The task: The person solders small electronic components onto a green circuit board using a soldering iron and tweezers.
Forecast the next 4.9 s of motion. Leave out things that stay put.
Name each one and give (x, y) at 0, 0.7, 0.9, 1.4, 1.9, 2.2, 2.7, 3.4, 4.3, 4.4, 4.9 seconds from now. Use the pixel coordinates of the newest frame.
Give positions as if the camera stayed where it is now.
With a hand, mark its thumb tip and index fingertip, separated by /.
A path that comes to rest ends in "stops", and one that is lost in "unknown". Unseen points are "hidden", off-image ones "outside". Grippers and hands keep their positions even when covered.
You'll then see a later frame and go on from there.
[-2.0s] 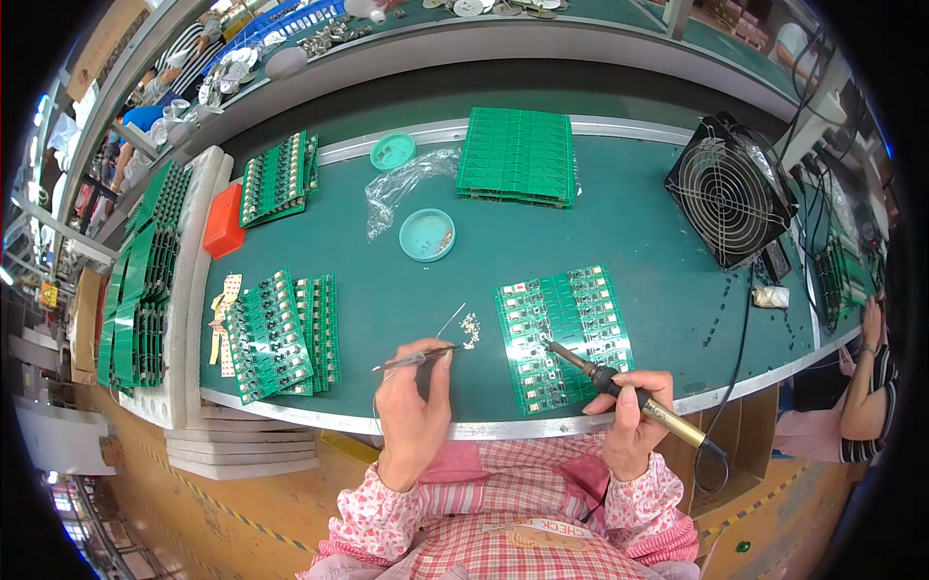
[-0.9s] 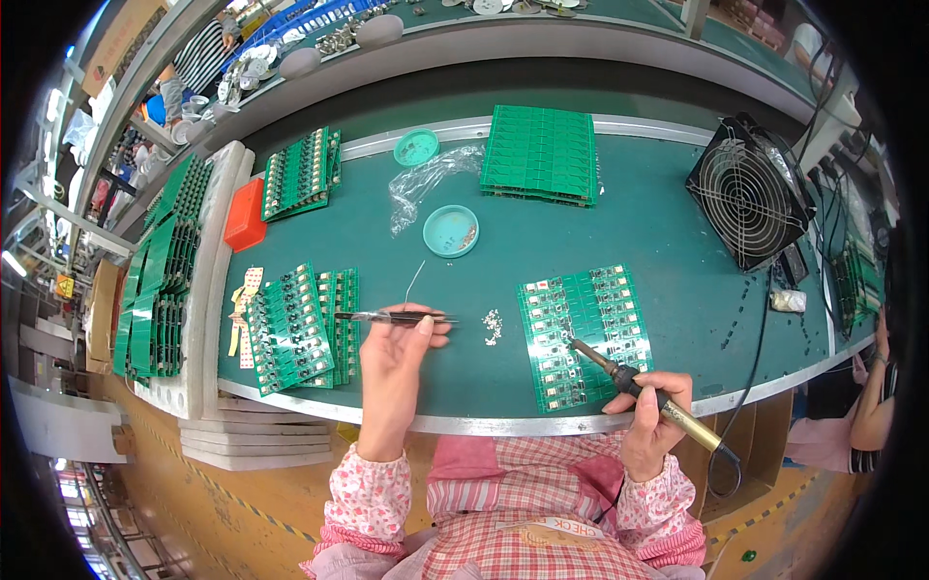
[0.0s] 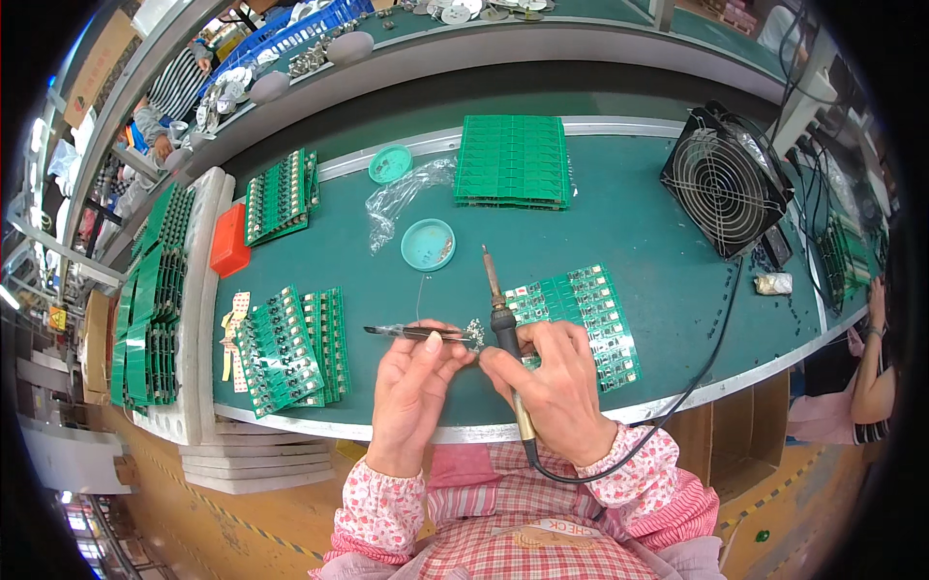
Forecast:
soldering iron: (507, 336) (598, 355) (645, 356) (644, 358) (647, 381) (645, 381) (650, 391) (634, 396) (609, 400) (608, 400) (604, 416)
metal tweezers: (418, 333) (439, 376) (438, 376) (439, 376) (477, 373) (478, 375) (482, 376) (484, 374) stops
thin solder wire: (420, 297) (473, 341) (474, 342) (478, 341) hidden hidden hidden hidden hidden hidden hidden
left hand: (430, 338)/(440, 325) (461, 374)/(460, 360) (462, 375)/(460, 361) (461, 374)/(461, 364) (504, 378)/(505, 365) (503, 374)/(505, 363) (504, 375)/(508, 363) stops
right hand: (497, 374)/(492, 357) (570, 385)/(566, 368) (608, 382)/(612, 367) (610, 379)/(616, 365) (625, 381)/(636, 369) (624, 385)/(636, 373) (631, 398)/(640, 384) (622, 411)/(627, 389) (595, 401)/(599, 393) (590, 402)/(595, 394) (578, 414)/(584, 404)

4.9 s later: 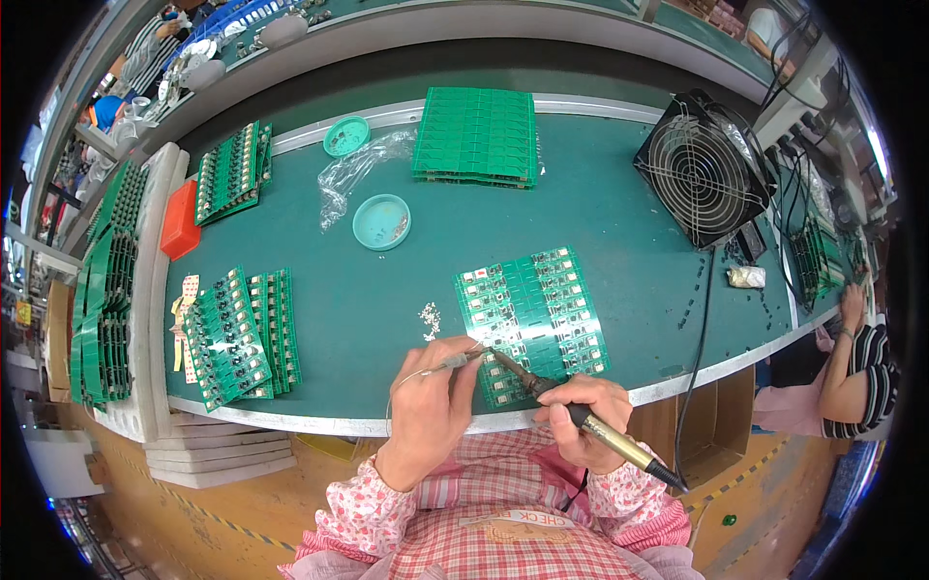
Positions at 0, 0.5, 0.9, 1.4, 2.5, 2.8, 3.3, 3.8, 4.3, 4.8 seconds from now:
soldering iron: (572, 409) (590, 400) (596, 397) (596, 392) (597, 393) (599, 392) (599, 399) (599, 399) (606, 408) (598, 411)
metal tweezers: (449, 362) (450, 362) (407, 361) (380, 345) (382, 349) (381, 357) (440, 381) stops
thin solder wire: hidden hidden (447, 324) (408, 307) (413, 312) (411, 318) hidden hidden hidden hidden
left hand: (472, 363)/(474, 350) (473, 363)/(475, 350) (441, 362)/(440, 349) (408, 344)/(403, 334) (410, 346)/(404, 339) (408, 352)/(406, 344) (466, 377)/(470, 365) stops
right hand: (544, 406)/(550, 396) (570, 398)/(574, 392) (579, 396)/(580, 388) (588, 394)/(586, 385) (588, 394)/(586, 385) (590, 394)/(589, 385) (585, 398)/(588, 389) (585, 402)/(589, 391) (603, 422)/(601, 402) (591, 418)/(588, 403)

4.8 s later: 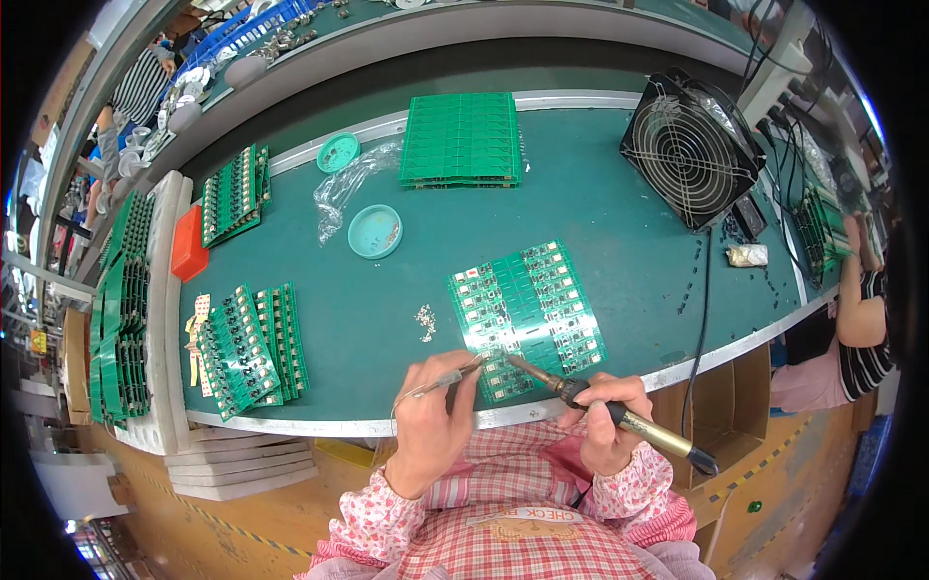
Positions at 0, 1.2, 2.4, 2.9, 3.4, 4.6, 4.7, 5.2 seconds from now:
soldering iron: (595, 402) (592, 402) (576, 333) (586, 335) (594, 337) (591, 401) stops
metal tweezers: (447, 378) (453, 377) (384, 352) (382, 354) (438, 373) stops
green circuit board panel: (527, 320) (527, 320) (510, 305) stops
left hand: (468, 374)/(469, 361) (473, 374)/(473, 362) (409, 351)/(403, 344) (407, 351)/(404, 343) (464, 370)/(465, 359) stops
right hand: (588, 409)/(586, 395) (570, 406)/(572, 397) (536, 369)/(561, 321) (543, 368)/(569, 324) (553, 368)/(582, 329) (575, 416)/(582, 395) stops

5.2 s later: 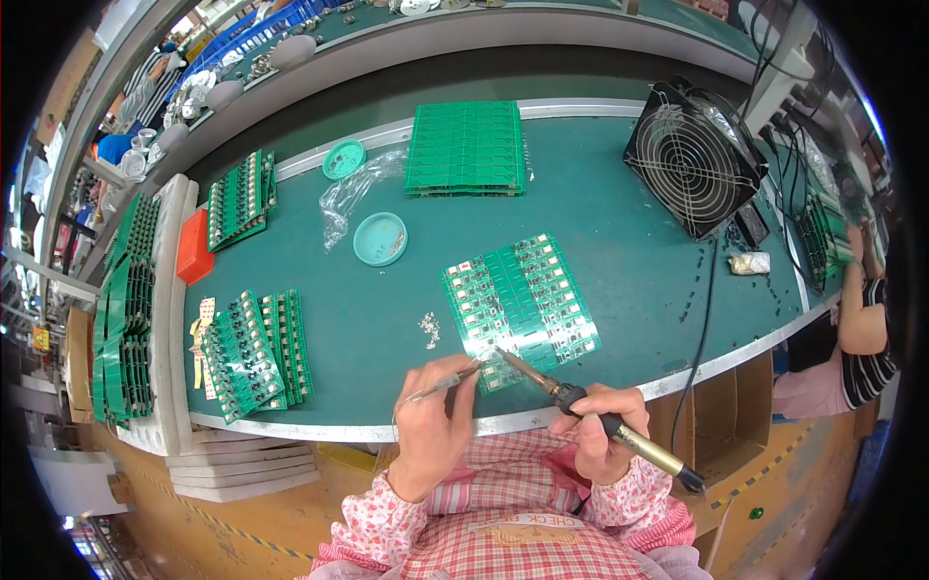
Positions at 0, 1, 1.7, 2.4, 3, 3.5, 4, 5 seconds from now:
soldering iron: (588, 409) (572, 424) (587, 402) (594, 396) (592, 396) (593, 396) (594, 398) (605, 403)
metal tweezers: (447, 381) (450, 381) (452, 381) (385, 361) (389, 361) (389, 358) (440, 387) (454, 388)
left hand: (467, 378)/(469, 365) (470, 379)/(472, 366) (472, 378)/(473, 365) (410, 359)/(404, 351) (413, 359)/(409, 351) (412, 358)/(409, 350) (462, 386)/(466, 376) (473, 388)/(478, 376)
right hand: (575, 421)/(579, 405) (544, 422)/(548, 411) (570, 406)/(572, 396) (587, 401)/(585, 393) (588, 401)/(586, 393) (587, 402)/(585, 392) (582, 403)/(582, 393) (600, 408)/(599, 396)

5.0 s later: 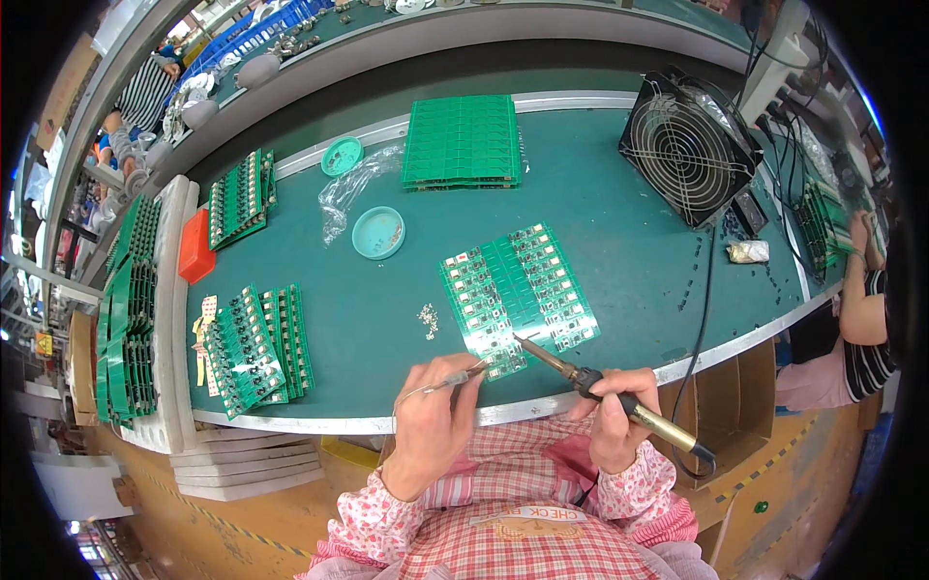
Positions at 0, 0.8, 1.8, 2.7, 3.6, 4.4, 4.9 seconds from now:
soldering iron: (604, 391) (601, 403) (574, 417) (561, 418) (568, 331) (584, 328) (584, 330)
metal tweezers: (453, 378) hidden (459, 380) (462, 379) (394, 374) (387, 348) (389, 347)
thin solder wire: hidden hidden hidden hidden (425, 346) (408, 317) (411, 316)
right hand: (598, 396)/(597, 385) (597, 414)/(593, 400) (553, 420)/(556, 409) (540, 412)/(546, 403) (538, 373)/(549, 324) (554, 362)/(566, 325) (555, 362)/(565, 328)

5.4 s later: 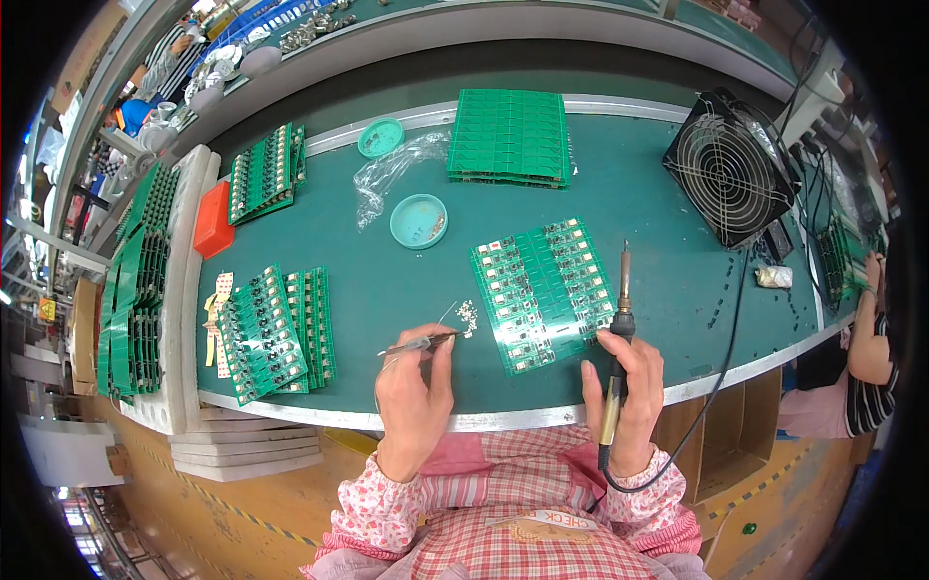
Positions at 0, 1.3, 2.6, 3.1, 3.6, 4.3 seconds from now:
soldering iron: (620, 339) (633, 376) (620, 429) (601, 431) (591, 437) (637, 331)
metal tweezers: (418, 344) (473, 384) (479, 380) (480, 382) (479, 382) (467, 386)
left hand: (446, 343)/(440, 338) (496, 382)/(500, 370) (500, 381)/(502, 368) (498, 382)/(502, 369) (500, 382)/(502, 369) (498, 391)/(499, 375)
right hand: (587, 370)/(604, 337) (607, 375)/(623, 361) (601, 436)/(604, 425) (578, 428)/(580, 421) (575, 440)/(573, 431) (611, 356)/(624, 319)

